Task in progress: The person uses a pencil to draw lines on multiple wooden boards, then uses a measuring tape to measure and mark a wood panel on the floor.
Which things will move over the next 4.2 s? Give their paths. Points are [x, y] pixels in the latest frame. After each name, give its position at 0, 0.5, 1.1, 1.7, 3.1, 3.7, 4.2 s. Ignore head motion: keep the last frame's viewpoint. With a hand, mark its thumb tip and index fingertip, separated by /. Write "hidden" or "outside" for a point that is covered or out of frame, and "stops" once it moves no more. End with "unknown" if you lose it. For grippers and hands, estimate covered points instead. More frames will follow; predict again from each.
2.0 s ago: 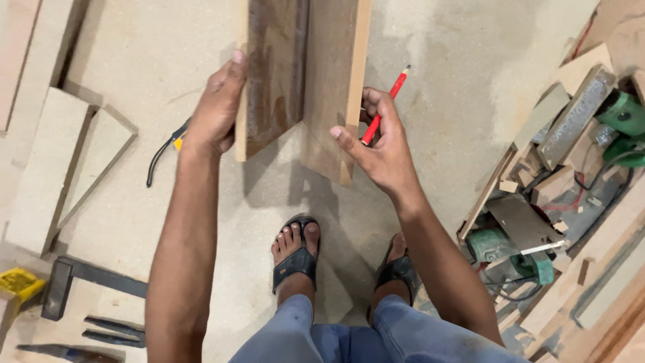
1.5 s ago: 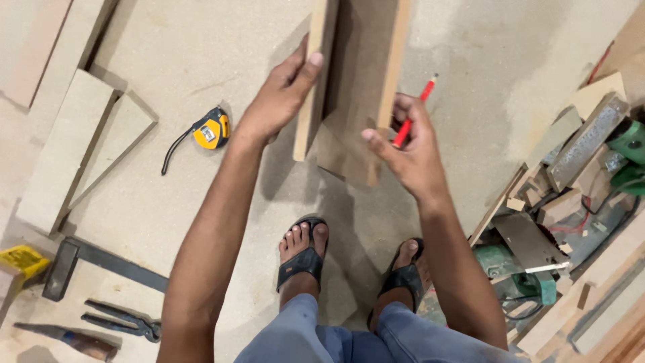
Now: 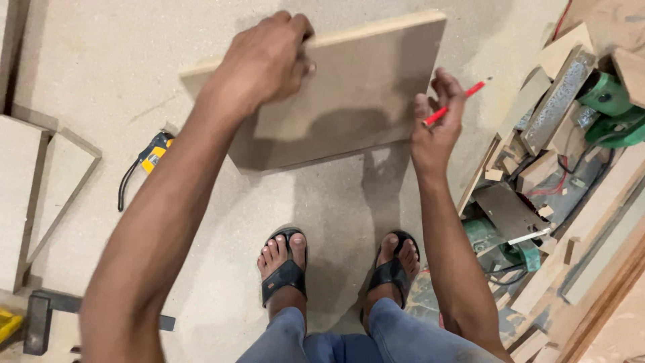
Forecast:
plain MDF board: [328, 96] [311, 90] [366, 195] [356, 173] [314, 172] [310, 169] [337, 246]
glue-stained board: hidden hidden [322, 84] [322, 84] [306, 102] [323, 117] [323, 117]
red pencil: [456, 102] [434, 123] [452, 210] [474, 163] [351, 48] [408, 42] [440, 192]
left hand: [308, 69]/[303, 42] [236, 98]/[219, 82] [238, 212]/[251, 197] [224, 201]/[243, 181] [208, 150]/[220, 166] [197, 160]/[214, 175] [210, 275]/[233, 273]
right hand: [416, 98]/[439, 75] [400, 124]/[420, 104] [433, 189]/[450, 175] [462, 179]/[455, 159] [338, 36]/[329, 27] [396, 55]/[393, 55] [488, 206]/[441, 204]

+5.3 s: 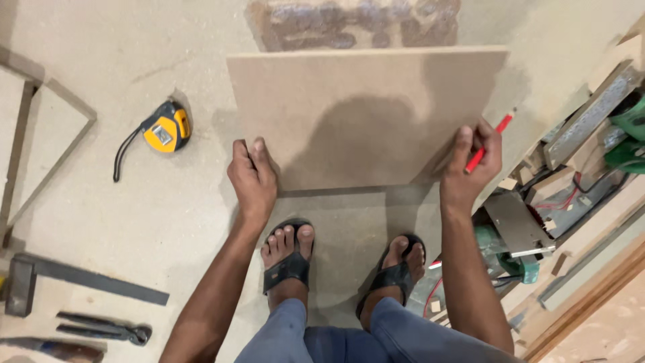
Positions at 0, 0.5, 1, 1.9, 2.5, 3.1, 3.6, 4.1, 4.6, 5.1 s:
plain MDF board: [361, 119] [347, 58] [328, 51] [355, 72] [358, 61] [392, 178] [377, 162] [369, 104] [370, 91] [368, 94]
red pencil: [490, 141] [488, 67] [404, 10] [488, 108] [493, 77] [510, 187] [497, 164] [497, 95] [432, 120] [401, 119]
left hand: [259, 144]/[256, 159] [256, 92]/[243, 112] [341, 136]/[349, 135] [275, 86]/[240, 54] [265, 76]/[254, 72] [285, 194]/[283, 178] [276, 176]/[274, 169] [278, 121]/[271, 120] [325, 103]/[333, 77] [325, 100]/[335, 72]
right hand: [467, 133]/[471, 125] [449, 69]/[470, 50] [386, 20]/outside [456, 106]/[459, 96] [448, 72]/[483, 51] [483, 177]/[497, 174] [472, 162]/[483, 151] [477, 93]/[483, 86] [433, 110]/[429, 96] [384, 94]/[385, 87]

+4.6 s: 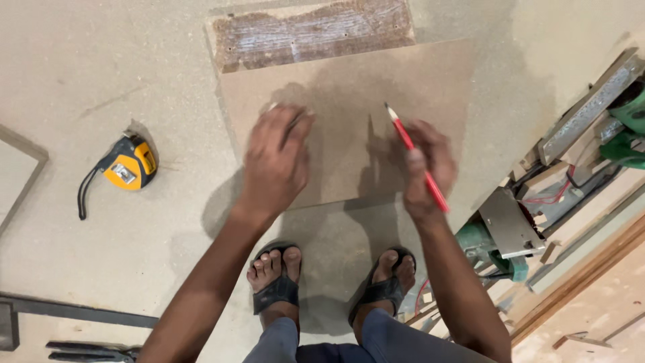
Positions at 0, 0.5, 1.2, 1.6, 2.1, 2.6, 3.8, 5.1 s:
plain MDF board: [348, 123] [347, 121] [355, 117] [355, 117] [355, 117] [355, 117] [344, 109] [347, 124]
red pencil: [416, 157] [382, 156] [306, 147] [292, 122] [292, 163] [327, 176] [364, 161] [452, 153]
left hand: [298, 137]/[304, 110] [300, 129]/[308, 101] [259, 137]/[246, 90] [255, 134]/[240, 88] [252, 131]/[239, 85] [251, 128]/[240, 84] [287, 99]/[294, 62] [265, 151]/[213, 120]
right hand: [418, 149]/[414, 129] [363, 128]/[365, 120] [280, 119]/[281, 115] [264, 94]/[263, 91] [267, 137]/[267, 134] [305, 149]/[305, 147] [349, 132]/[351, 129] [451, 128]/[471, 115]

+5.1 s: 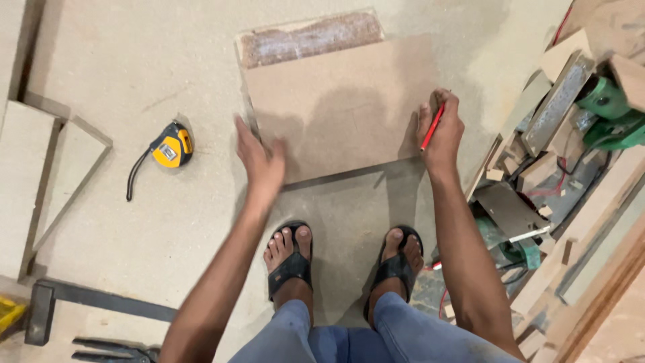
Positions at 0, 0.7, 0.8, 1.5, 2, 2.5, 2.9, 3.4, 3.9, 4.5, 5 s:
plain MDF board: [343, 109] [361, 138] [357, 157] [348, 128] [359, 165] [478, 172] [485, 69] [466, 71] [476, 96] [482, 85] [551, 71]
red pencil: [433, 125] [479, 158] [482, 173] [481, 139] [485, 175] [567, 250] [525, 164] [534, 164] [513, 172] [540, 154] [531, 181]
yellow and black tape measure: [171, 146] [171, 146] [171, 146] [171, 146] [171, 146] [171, 146] [171, 146] [171, 146] [166, 159] [370, 89] [541, 152]
left hand: [279, 139]/[237, 115] [260, 192]/[230, 168] [271, 205]/[237, 177] [227, 153]/[242, 135] [274, 204]/[272, 176] [382, 182]/[404, 173] [393, 118]/[399, 73] [359, 142]/[374, 113] [181, 163]/[148, 137] [360, 86]/[351, 78] [511, 166]/[523, 122]
right hand: [427, 103]/[441, 91] [463, 129]/[462, 115] [476, 139]/[465, 113] [465, 99]/[448, 92] [474, 136]/[459, 117] [567, 202]/[559, 183] [523, 140]/[534, 130] [540, 137]/[547, 132] [533, 147]/[524, 140] [539, 131]/[534, 129] [516, 158]/[514, 148]

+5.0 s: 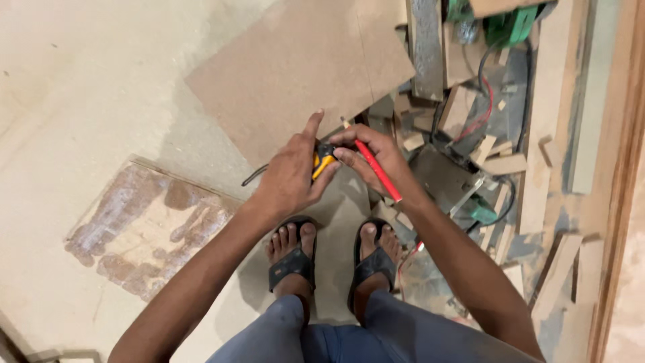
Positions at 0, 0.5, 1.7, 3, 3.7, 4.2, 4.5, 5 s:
red pencil: [373, 163] [504, 78] [377, 109] stops
yellow and black tape measure: [321, 159] [204, 126] [204, 129] [200, 139] [200, 138] [200, 138] [203, 142] [203, 145]
left hand: [335, 166]/[316, 115] [224, 140]/[219, 130] [225, 143]/[214, 135] [314, 111]/[312, 105] stops
right hand: [338, 152]/[333, 142] [478, 49]/[478, 44] [355, 98]/[357, 90] [359, 97]/[360, 92] [363, 99]/[361, 93] [357, 101]/[359, 93] [357, 105]/[359, 95] [357, 108]/[361, 96]

